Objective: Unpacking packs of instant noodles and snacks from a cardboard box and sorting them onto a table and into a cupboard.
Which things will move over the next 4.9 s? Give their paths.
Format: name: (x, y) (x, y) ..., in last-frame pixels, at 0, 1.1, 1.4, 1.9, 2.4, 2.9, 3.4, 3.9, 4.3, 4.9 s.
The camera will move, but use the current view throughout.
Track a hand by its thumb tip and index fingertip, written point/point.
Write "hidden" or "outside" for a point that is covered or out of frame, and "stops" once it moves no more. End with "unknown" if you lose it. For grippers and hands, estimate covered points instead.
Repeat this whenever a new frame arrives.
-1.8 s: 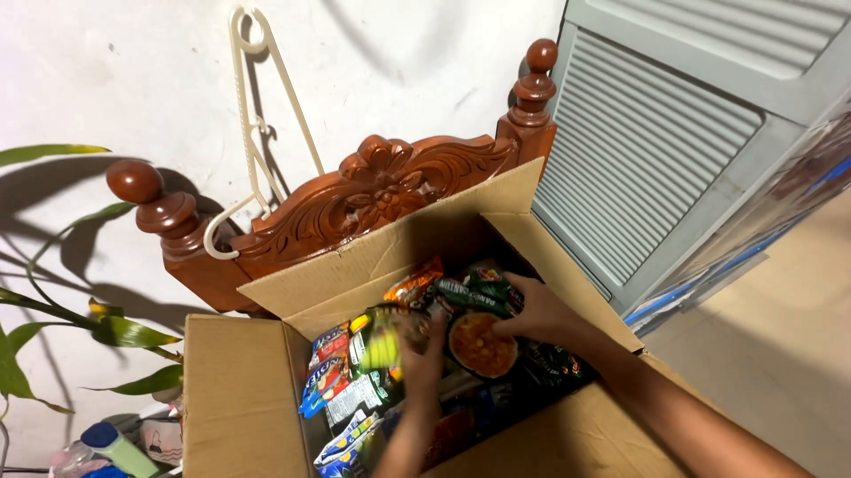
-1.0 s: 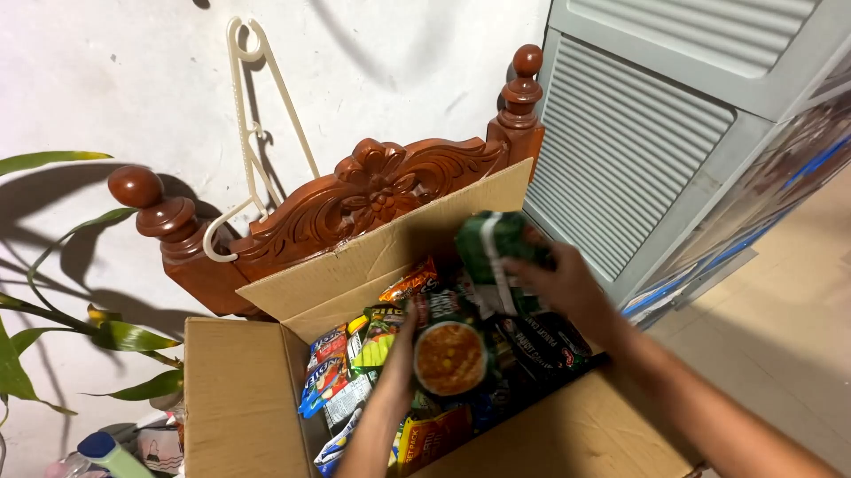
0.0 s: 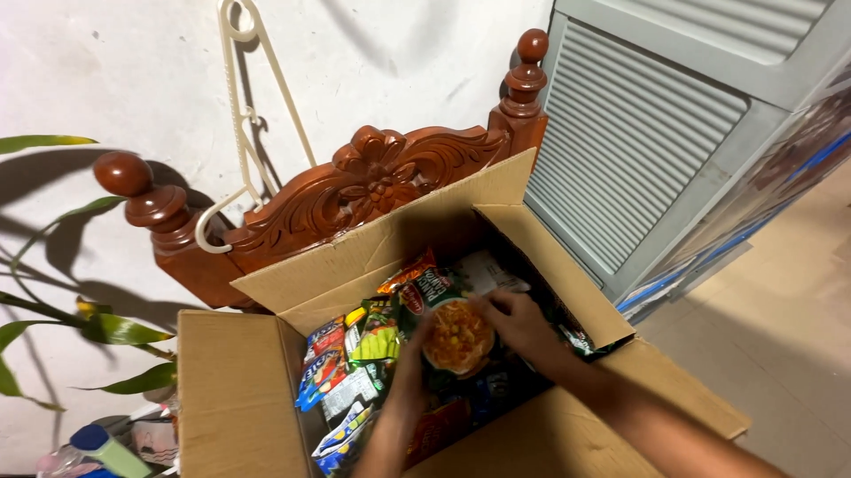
stack of dark green noodle packs: (455, 332) (502, 356) (621, 408) outside hidden hidden hidden hidden hidden hidden
left hand: (412, 316)/(436, 310) (471, 314)/(501, 331) (567, 336)/(623, 371) outside unknown
right hand: (473, 301)/(475, 313) (588, 320)/(575, 283) (731, 434)/(696, 406) outside unknown

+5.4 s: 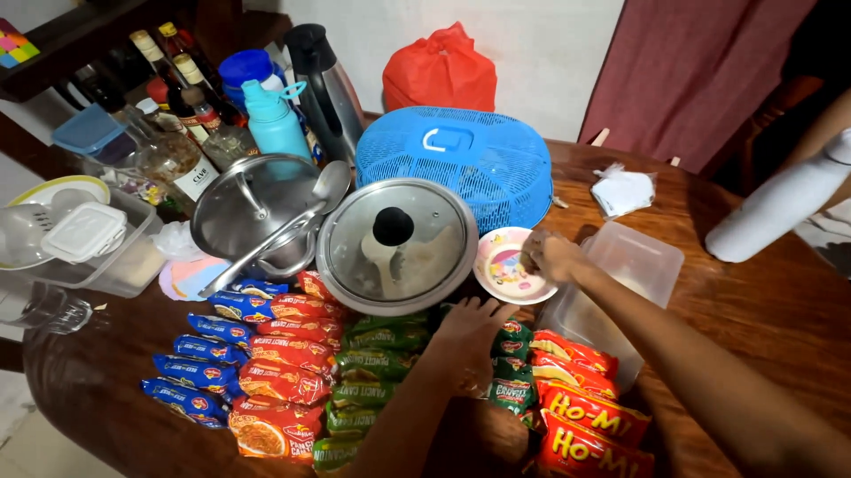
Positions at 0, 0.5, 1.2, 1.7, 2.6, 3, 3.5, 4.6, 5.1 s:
stack of dark green noodle packs: (503, 361) (499, 354) (494, 321) stops
left hand: (480, 374)/(512, 305) (479, 371)/(500, 296) (354, 403)/(357, 397) unknown
right hand: (530, 254)/(530, 262) (536, 268)/(536, 248) (398, 312)/(424, 317) unknown

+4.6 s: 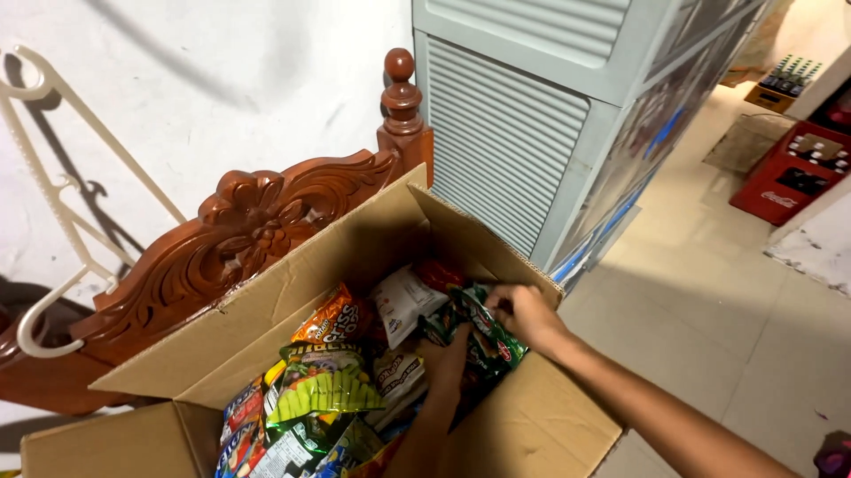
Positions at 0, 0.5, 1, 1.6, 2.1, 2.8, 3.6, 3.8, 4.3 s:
dark green pancit canton pack: (489, 325) (575, 265) outside hidden hidden hidden hidden hidden hidden
dark green pancit canton pack: (463, 335) (510, 297) outside hidden hidden outside hidden hidden hidden
left hand: (469, 326)/(442, 333) (494, 267)/(487, 247) outside unknown
right hand: (497, 314)/(489, 305) (578, 255)/(623, 207) outside unknown

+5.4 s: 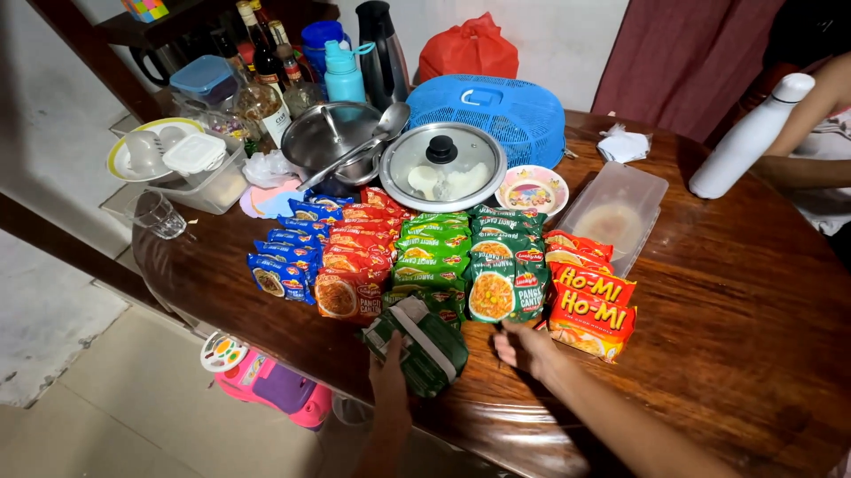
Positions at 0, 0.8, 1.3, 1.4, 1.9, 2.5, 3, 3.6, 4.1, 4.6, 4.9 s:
dark green pancit canton pack: (419, 345) (443, 348) (490, 331) (493, 307) (517, 355) (506, 355) (501, 333) (532, 334) (493, 323) stops
left hand: (394, 337)/(390, 330) (416, 332)/(411, 324) (447, 316)/(458, 312) (444, 317)/(467, 314) (503, 354)/(503, 320) (494, 373)/(494, 356) (493, 376)/(497, 346) (515, 314)/(517, 300) (318, 241)/(320, 229) (231, 272)/(224, 252) (254, 277)/(243, 256)
right hand: (504, 320)/(498, 328) (510, 341)/(502, 280) (497, 312)/(493, 309) (501, 315)/(505, 291) (521, 334)/(516, 283) (503, 340)/(499, 307) (511, 370)/(493, 326) (554, 265)/(557, 254) (407, 196)/(408, 185) (331, 233)/(341, 223) (338, 232)/(344, 221)

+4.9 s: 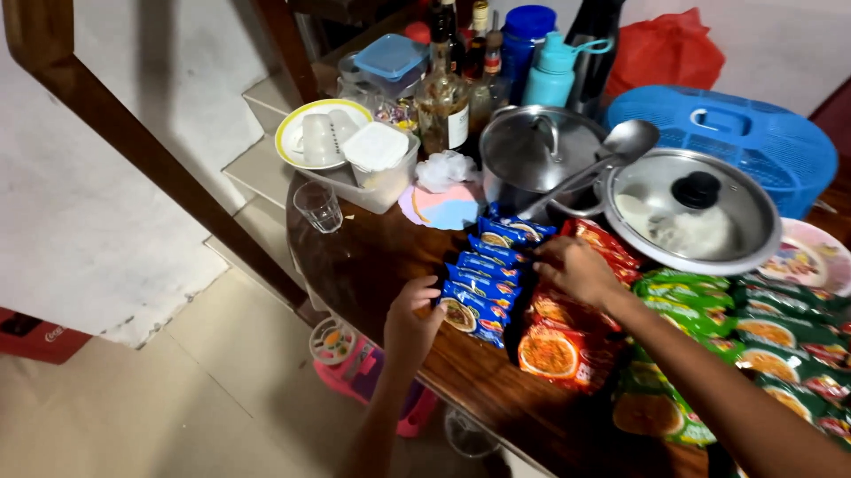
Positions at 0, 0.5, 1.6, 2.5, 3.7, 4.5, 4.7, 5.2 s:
stack of blue beef noodle packs: (481, 295) (476, 296) (412, 283) outside hidden hidden hidden hidden
left hand: (445, 307)/(434, 279) (461, 328)/(435, 274) (388, 306)/(363, 282) outside unknown
right hand: (538, 267)/(541, 252) (491, 273)/(492, 262) (405, 293)/(414, 243) outside unknown

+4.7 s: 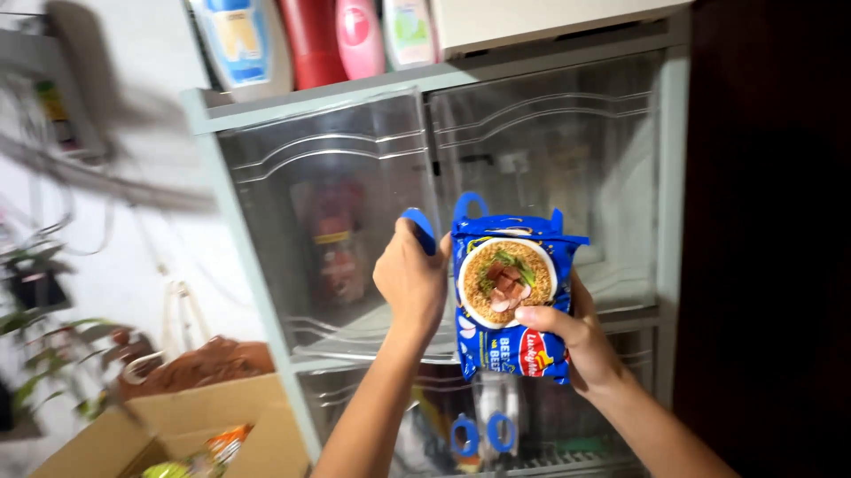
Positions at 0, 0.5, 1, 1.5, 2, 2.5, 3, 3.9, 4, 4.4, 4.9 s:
stack of blue beef noodle packs: (513, 297) (425, 316) (418, 374) (416, 366) (405, 340) (519, 304) (591, 274) (588, 253) (586, 254) (587, 276) (579, 273)
clear cupboard door with blue handle: (332, 228) (254, 284) (135, 295) (135, 295) (135, 295) (135, 295) (135, 295) hidden hidden hidden hidden
clear cupboard door with blue handle: (548, 183) (548, 183) (548, 183) (547, 191) (581, 227) (807, 243) stops
left hand: (451, 236)/(417, 232) (270, 293)/(238, 297) (446, 225)/(398, 207) (468, 220)/(449, 214) (530, 266)/(507, 242) (611, 221)/(629, 206) (562, 264)/(530, 246) (565, 239)/(588, 264) (562, 247)/(582, 263) (568, 281)/(541, 243) (571, 284)/(571, 253)
right hand: (524, 312)/(519, 253) (456, 327)/(420, 300) (432, 368)/(429, 330) (410, 380)/(435, 326) (420, 376)/(425, 358) (534, 304)/(570, 253) (578, 277)/(633, 241) (578, 230)/(584, 250) (574, 235)/(591, 249) (574, 272)/(591, 238) (579, 284)/(575, 245)

